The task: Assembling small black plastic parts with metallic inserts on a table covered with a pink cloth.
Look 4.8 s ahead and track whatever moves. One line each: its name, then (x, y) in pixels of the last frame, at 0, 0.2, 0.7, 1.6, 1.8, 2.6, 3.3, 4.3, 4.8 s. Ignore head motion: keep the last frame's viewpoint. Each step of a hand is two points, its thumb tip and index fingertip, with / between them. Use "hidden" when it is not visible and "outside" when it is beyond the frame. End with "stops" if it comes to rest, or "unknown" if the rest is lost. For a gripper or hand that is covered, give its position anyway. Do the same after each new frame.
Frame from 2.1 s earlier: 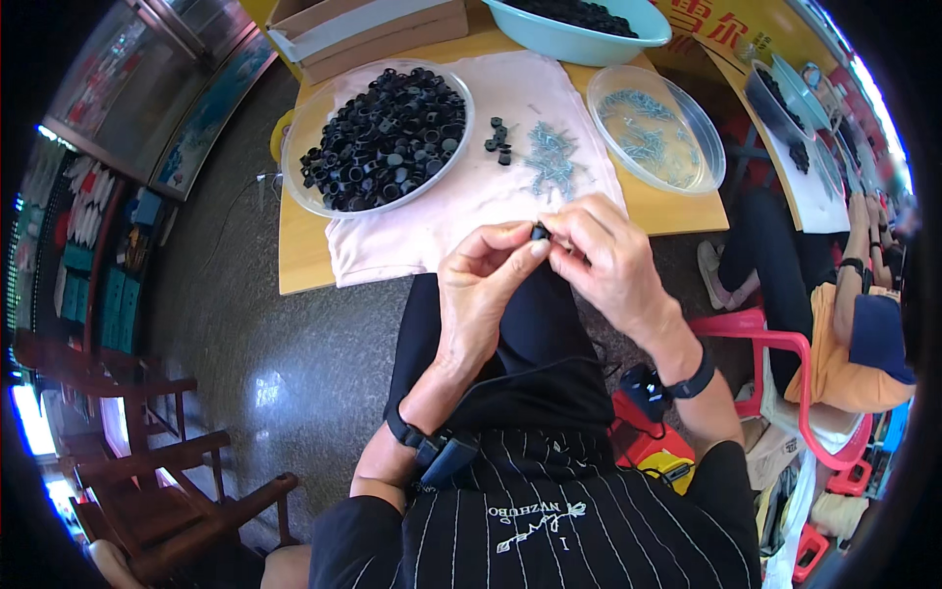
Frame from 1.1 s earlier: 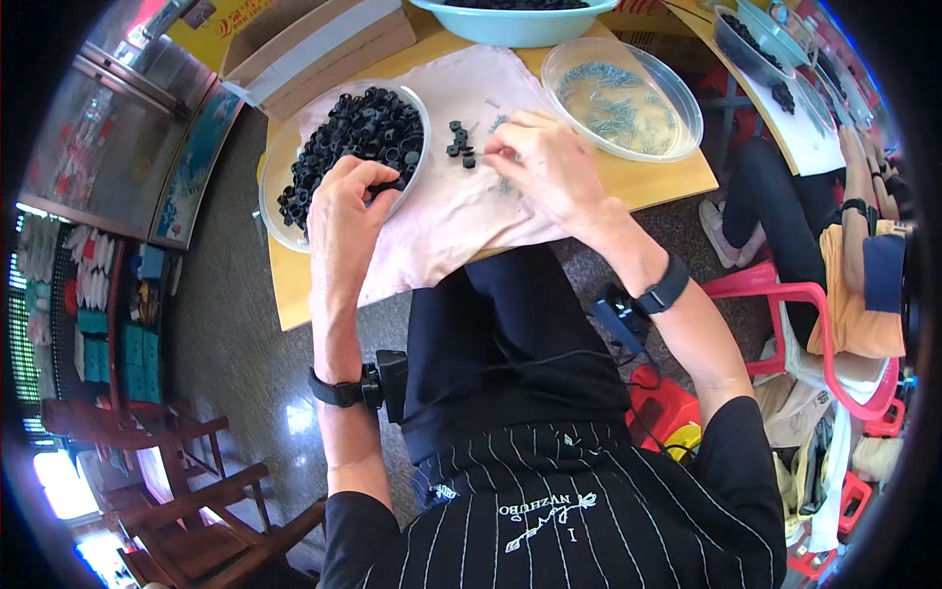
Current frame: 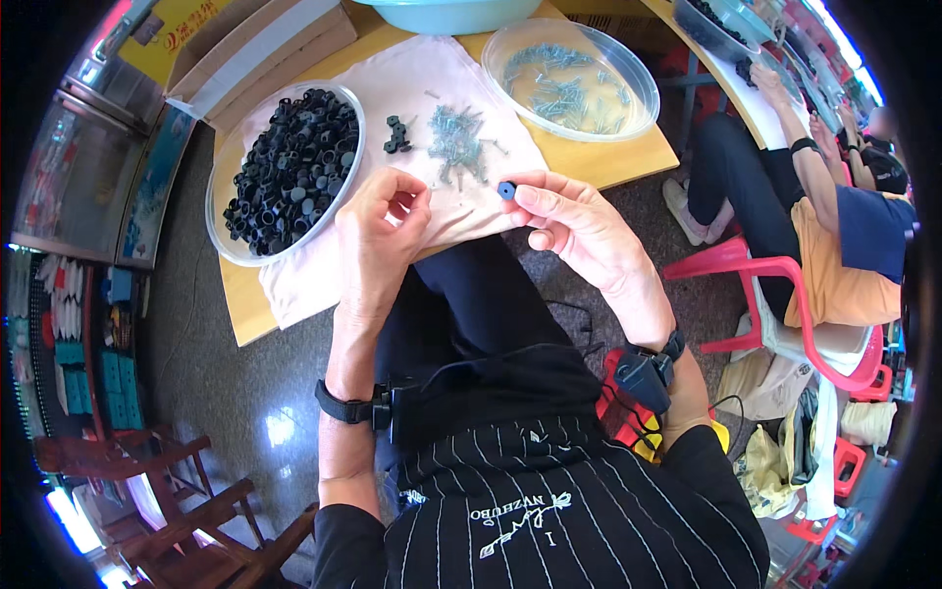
small black plastic disc: (506, 190) (492, 211) (461, 238) (472, 226) (479, 204) (445, 211) (436, 239) (435, 244) (444, 241)
small metal nail: hidden hidden (447, 242) (461, 228) (469, 210) (436, 214) (422, 244) hidden hidden
black plastic cap: hidden hidden hidden hidden hidden (373, 203) (406, 246) (426, 246) (434, 247)
left hand: (424, 198)/(419, 194) (428, 209)/(423, 196) (436, 256)/(422, 240) (425, 247)/(417, 223) (333, 197)/(330, 171) (369, 224)/(353, 193) (395, 260)/(392, 227) (424, 269)/(406, 240) (431, 271)/(420, 247)
right hand: (531, 192)/(503, 184) (519, 211)/(490, 196) (480, 242)/(454, 226) (491, 233)/(472, 216) (498, 209)/(480, 194) (462, 225)/(449, 206) (455, 254)/(444, 218) (459, 262)/(447, 229) (462, 253)/(449, 226)

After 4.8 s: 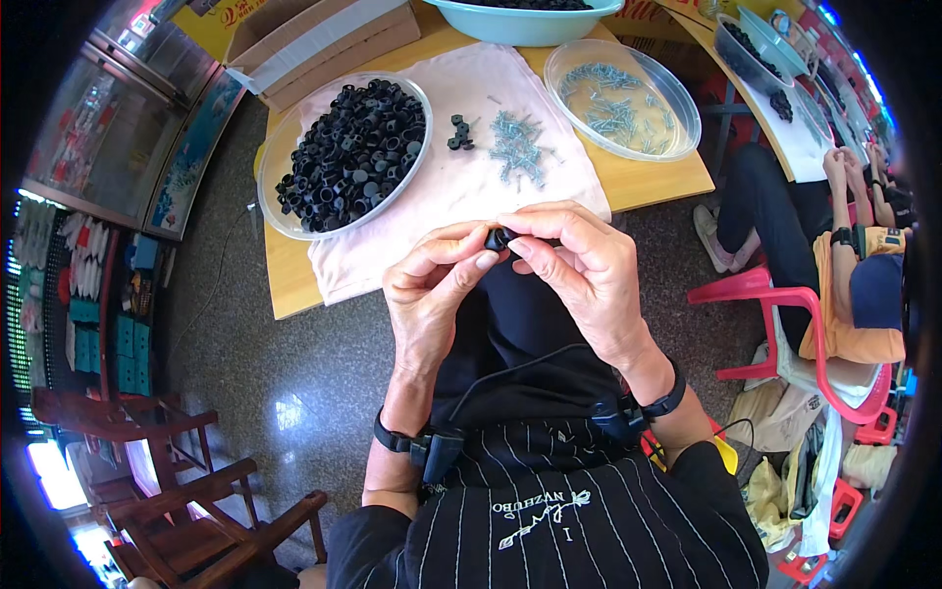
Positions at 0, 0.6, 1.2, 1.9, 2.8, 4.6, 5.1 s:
black plastic cap: (495, 240) (500, 228) (502, 225) (547, 125) hidden hidden hidden
left hand: (487, 263)/(481, 239) (497, 248)/(487, 232) (496, 246)/(485, 230) (502, 226)/(472, 179) (322, 211)/(321, 200) (349, 158)/(345, 137) (338, 201)/(332, 172)
right hand: (521, 248)/(512, 222) (522, 247)/(516, 208) (517, 241)/(516, 210) (546, 139)/(552, 112) (466, 148)/(448, 137) (850, 430)/(848, 425) unknown

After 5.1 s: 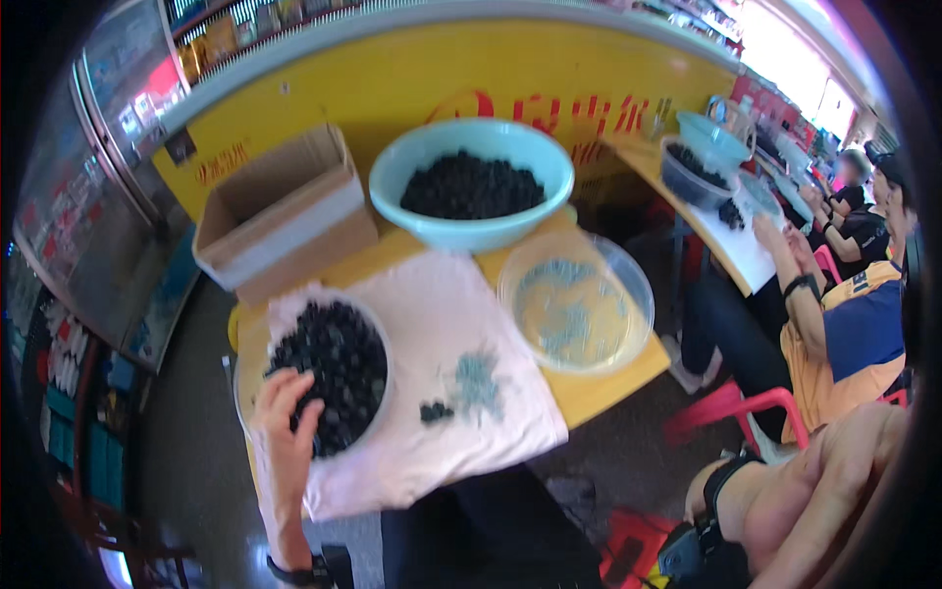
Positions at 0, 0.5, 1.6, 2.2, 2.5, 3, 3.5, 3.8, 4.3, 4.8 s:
handful of black plastic caps: hidden hidden (343, 394) (319, 378) (322, 357) (426, 332) (434, 353) (438, 361) stops
left hand: (313, 408)/(306, 381) (324, 391)/(307, 351) (343, 424)/(324, 374) (328, 396)/(311, 351) (332, 375)/(314, 332) (424, 348)/(418, 302) (426, 383)/(427, 334) (429, 394)/(432, 360) (428, 417)/(427, 389) (431, 433)/(429, 411)

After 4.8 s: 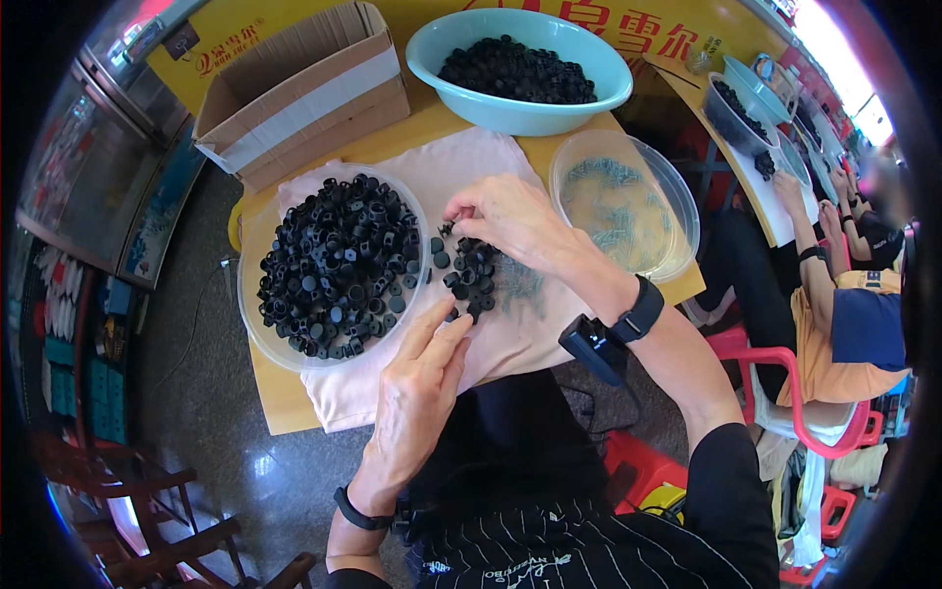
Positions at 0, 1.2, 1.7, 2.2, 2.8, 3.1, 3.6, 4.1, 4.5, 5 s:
small black plastic disc: hidden (557, 316) (554, 313) (558, 322) (541, 358) (539, 360) (539, 370) (529, 373) stops
small metal nail: hidden hidden hidden hidden (531, 358) (529, 359) (531, 371) (520, 377) stops
left hand: (463, 345)/(462, 319) (515, 317)/(510, 300) (513, 311)/(511, 306) (515, 337)/(513, 332) (515, 361)/(515, 353) (516, 362)/(514, 350) (510, 382)/(513, 373) (504, 386)/(508, 377) stops
right hand: (462, 225)/(455, 214) (567, 336)/(566, 302) (569, 327)/(568, 299) (561, 342)/(564, 322) (546, 373)/(546, 353) (546, 375)/(541, 352) (559, 375)/(533, 350) (553, 374)/(528, 356) (555, 375)/(533, 361) (554, 375)/(536, 362)

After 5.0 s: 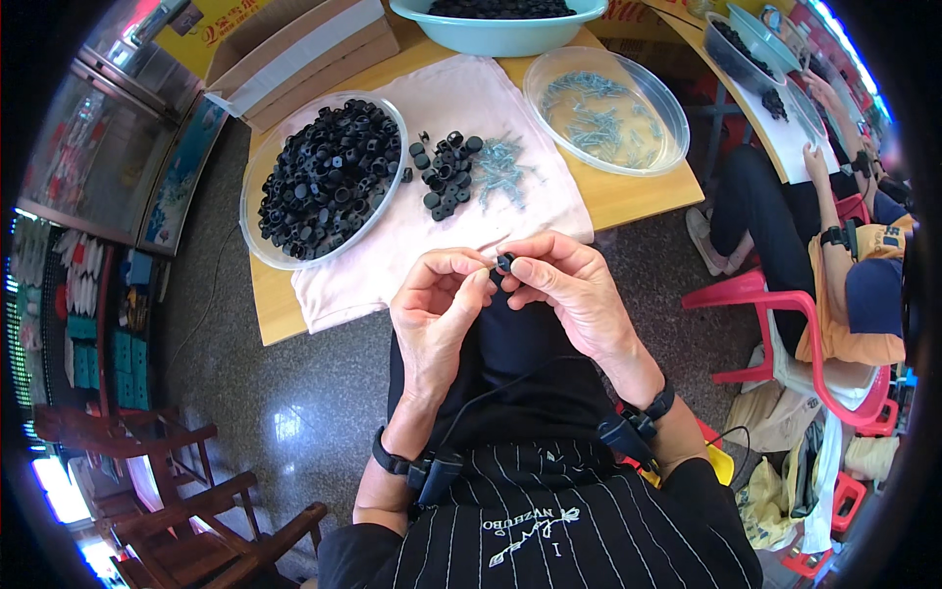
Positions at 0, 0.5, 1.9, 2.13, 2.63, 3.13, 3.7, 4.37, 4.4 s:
small black plastic disc: (505, 262) (500, 263) (509, 240) (503, 247) (509, 247) (522, 241) (499, 260) stops
small metal nail: (493, 265) (488, 265) (497, 245) (491, 251) (494, 253) (508, 251) (486, 265) hidden hidden
black plastic cap: hidden hidden (436, 231) (463, 255) (474, 263) (483, 263) (479, 264) (494, 265) (493, 266)
left hand: (481, 274)/(477, 265) (481, 278)/(472, 268) (442, 246)/(430, 217) (462, 270)/(450, 238) (468, 276)/(459, 249) (477, 283)/(466, 252) (470, 283)/(463, 249) (489, 283)/(482, 257) (489, 284)/(483, 256)
right hand: (528, 264)/(510, 251) (522, 265)/(504, 252) (523, 256)/(511, 232) (519, 261)/(507, 233) (525, 256)/(509, 230) (544, 245)/(519, 227) (513, 275)/(509, 242) (522, 268)/(511, 244) (521, 266)/(511, 243)

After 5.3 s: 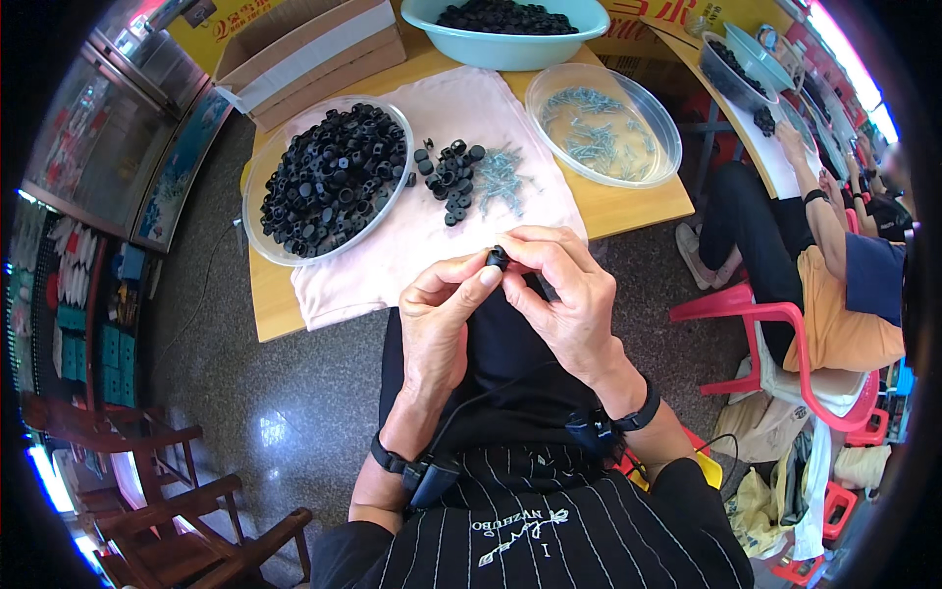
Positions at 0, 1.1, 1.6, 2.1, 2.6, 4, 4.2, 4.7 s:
black plastic cap: (496, 259) (555, 11) hidden hidden hidden hidden hidden hidden
small black plastic disc: hidden (457, 229) (457, 235) (532, 239) (543, 236) hidden hidden (548, 226)
left hand: (486, 280)/(481, 259) (461, 240)/(446, 221) (456, 249)/(448, 230) (496, 259)/(500, 231) (506, 231)/(500, 223) (489, 225)/(484, 221) (482, 221)/(476, 220) (472, 236)/(468, 234)
right hand: (507, 274)/(509, 243) (557, 19)/(571, 17) (512, 193)/(510, 181) (532, 253)/(530, 239) (551, 251)/(553, 235) (509, 219)/(510, 211) (512, 226)/(513, 216) (551, 218)/(554, 206)

